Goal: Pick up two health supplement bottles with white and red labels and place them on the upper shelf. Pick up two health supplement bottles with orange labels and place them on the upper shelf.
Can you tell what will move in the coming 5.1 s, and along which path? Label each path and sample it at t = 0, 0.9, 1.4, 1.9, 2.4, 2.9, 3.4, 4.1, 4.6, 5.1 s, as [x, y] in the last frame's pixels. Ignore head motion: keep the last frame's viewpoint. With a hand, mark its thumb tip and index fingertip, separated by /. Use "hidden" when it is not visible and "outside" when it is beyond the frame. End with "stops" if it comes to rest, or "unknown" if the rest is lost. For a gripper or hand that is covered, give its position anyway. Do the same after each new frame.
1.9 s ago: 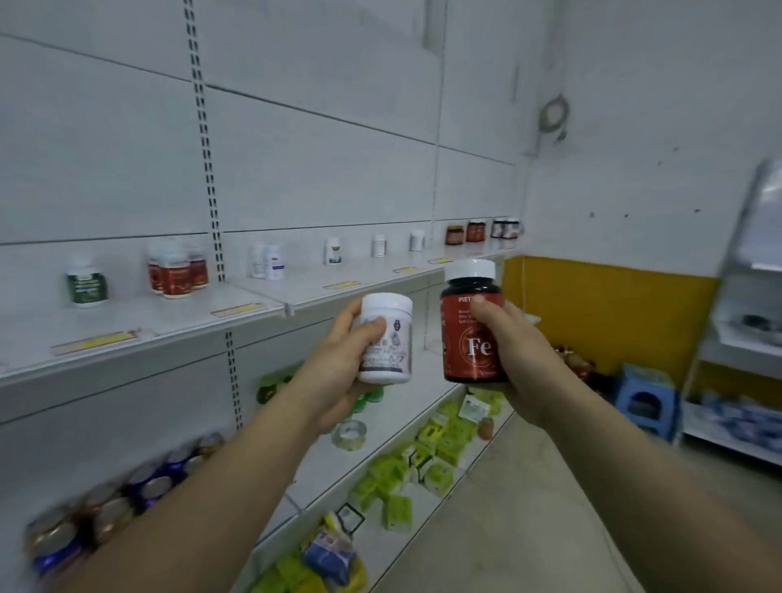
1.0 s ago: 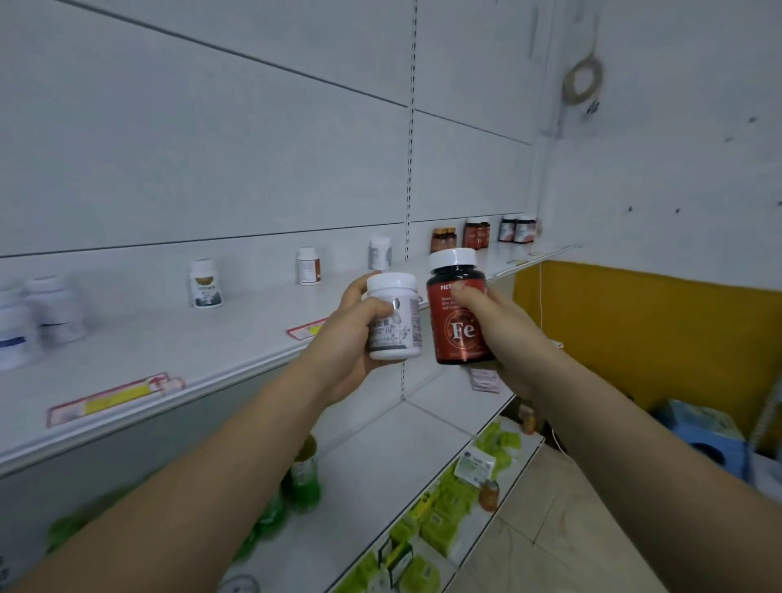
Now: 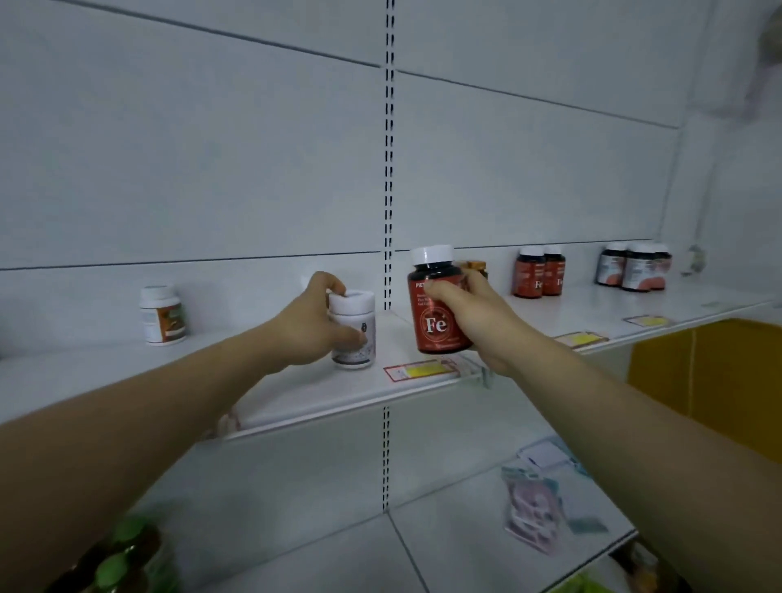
white jar with grey-printed label: [353, 329] [354, 296] stops
dark bottle with red Fe label: [439, 301] [416, 296] [496, 289] [584, 282] [558, 277] stops
left hand: [364, 336]/[345, 295] [360, 302]/[339, 268] [499, 321]/[467, 310] [575, 313]/[536, 305] [569, 312]/[536, 304] [532, 333]/[489, 312] outside unknown
right hand: [421, 285]/[435, 275] [406, 295]/[412, 270] [484, 284]/[489, 264] [578, 282]/[574, 264] [556, 277]/[550, 260] [513, 263]/[489, 244] unknown

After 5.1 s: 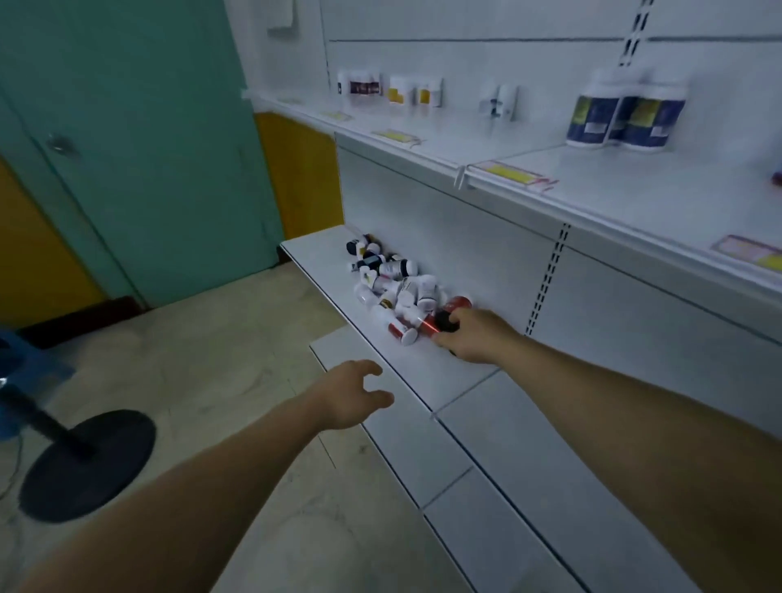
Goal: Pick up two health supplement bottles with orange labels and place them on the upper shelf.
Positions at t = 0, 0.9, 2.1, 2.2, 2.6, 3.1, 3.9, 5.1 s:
small white bottle with orange and green label: hidden [406, 287] [248, 179] [241, 169] [268, 214] hidden hidden hidden
white jar with grey-printed label: [426, 293] [422, 285] [266, 195] [262, 187] [208, 281] hidden hidden hidden
left hand: [394, 391]/[380, 366] [408, 287]/[402, 292] [243, 165]/[254, 180] [240, 163]/[247, 168] [259, 193]/[298, 194] unknown
right hand: [416, 332]/[445, 320] [418, 284]/[434, 284] [259, 176]/[279, 183] [256, 173]/[275, 175] [163, 251]/[283, 236] unknown

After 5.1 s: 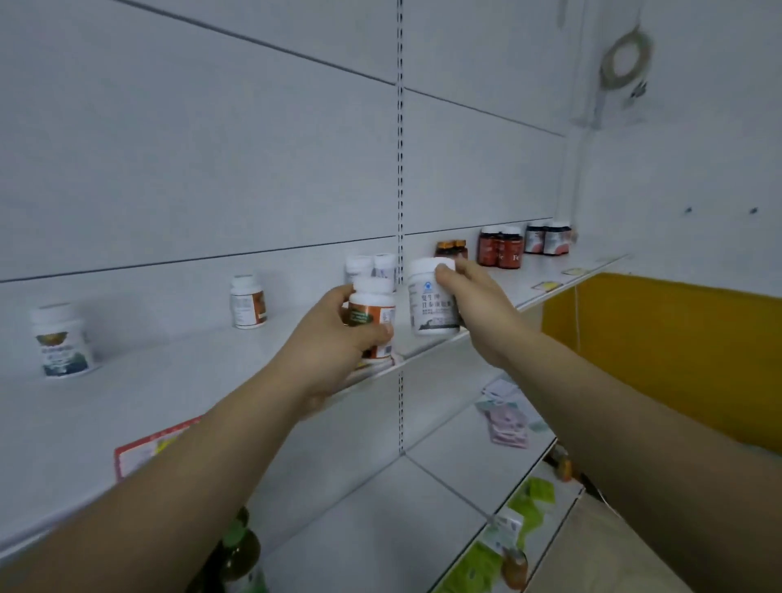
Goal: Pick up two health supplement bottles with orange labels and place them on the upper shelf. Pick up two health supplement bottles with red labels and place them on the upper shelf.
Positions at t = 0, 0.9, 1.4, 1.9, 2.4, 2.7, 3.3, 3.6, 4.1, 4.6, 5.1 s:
small white bottle with orange and green label: [371, 319] [344, 308] [286, 301] [279, 294] stops
white jar with grey-printed label: [434, 296] [366, 284] stops
left hand: [391, 327]/[373, 286] [353, 318]/[332, 274] [292, 308]/[268, 268] [291, 301]/[261, 264] [319, 346]/[273, 321] [145, 508]/[48, 458] unknown
right hand: [436, 267]/[433, 262] [375, 271]/[378, 249] [343, 331]/[329, 319] [343, 330]/[329, 317] [327, 308]/[319, 304] [132, 382]/[137, 348] unknown

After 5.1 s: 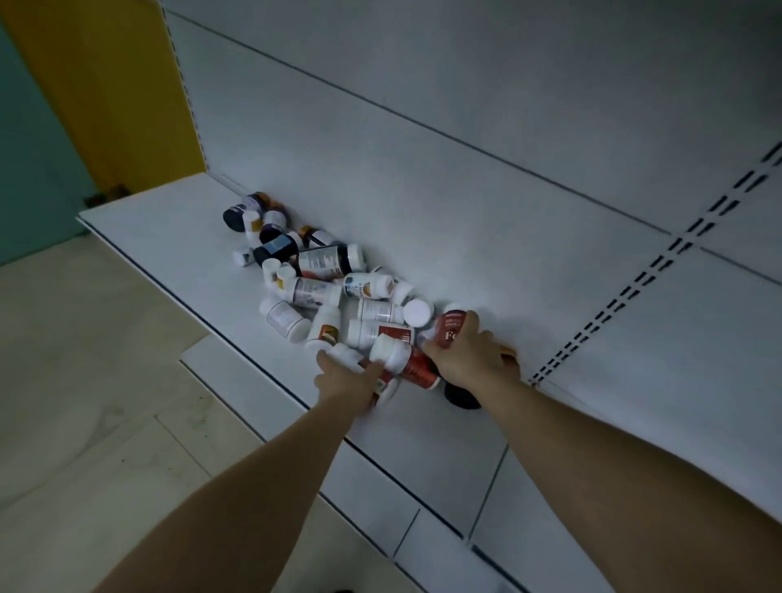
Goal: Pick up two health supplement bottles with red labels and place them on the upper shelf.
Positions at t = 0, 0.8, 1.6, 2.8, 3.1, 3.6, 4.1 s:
white bottle with red heartbeat label: [365, 373] [196, 460] hidden hidden hidden hidden hidden
dark bottle with red Fe label: [448, 335] [433, 437] hidden hidden hidden hidden hidden
left hand: [381, 357]/[323, 353] [163, 475]/[267, 399] unknown
right hand: [422, 335]/[465, 317] [431, 481]/[407, 434] unknown

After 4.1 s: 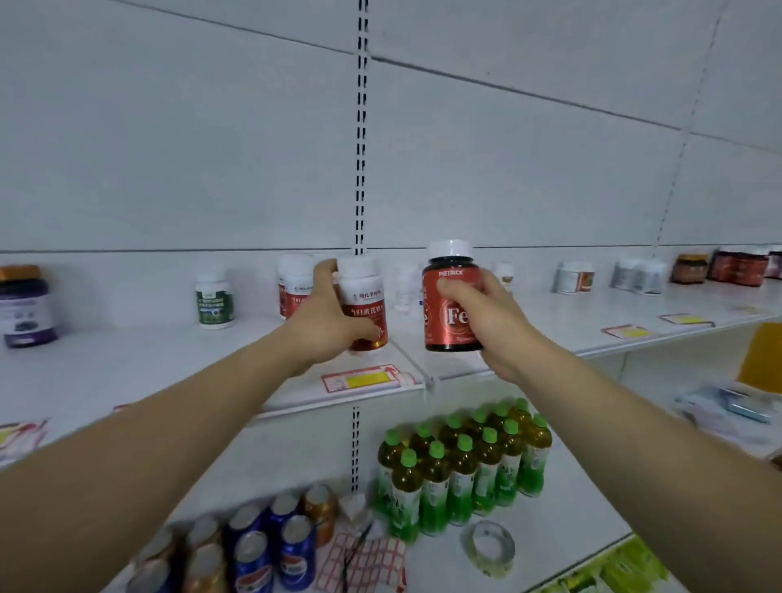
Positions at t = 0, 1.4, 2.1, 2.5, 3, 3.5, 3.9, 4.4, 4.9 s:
white bottle with red heartbeat label: [362, 303] [332, 290] stops
dark bottle with red Fe label: [452, 296] [429, 281] outside outside outside outside outside outside hidden
left hand: [378, 333]/[349, 262] [408, 314]/[377, 273] outside/[746, 297] outside outside outside/[752, 285] outside/[745, 285] outside/[756, 277] outside/[777, 312]
right hand: [436, 284]/[449, 270] [409, 276]/[420, 255] [776, 285]/outside outside outside outside [770, 268]/[760, 257] outside/[775, 236] outside/[743, 274]

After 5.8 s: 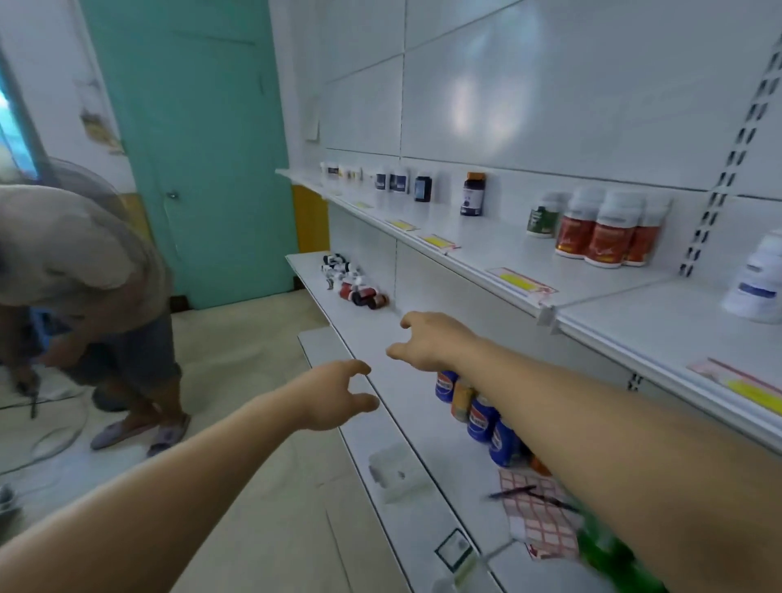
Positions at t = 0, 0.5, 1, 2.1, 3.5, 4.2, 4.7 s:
white bottle with red heartbeat label: hidden [343, 283] [343, 283] [342, 281] [264, 214] [238, 251] [379, 244]
white bottle with red heartbeat label: hidden [342, 291] [342, 291] [339, 283] [255, 222] [176, 259] [337, 242]
left hand: [379, 396]/[369, 364] [314, 293]/[317, 284] [312, 275]/[315, 273] [337, 282]/[346, 277] [251, 196]/[269, 209] [222, 219]/[222, 236] [342, 227]/[366, 215]
right hand: [386, 345]/[403, 318] [334, 270]/[349, 265] [330, 254]/[336, 261] [336, 284]/[345, 282] [251, 208]/[264, 219] [167, 231]/[198, 253] [330, 214]/[347, 217]

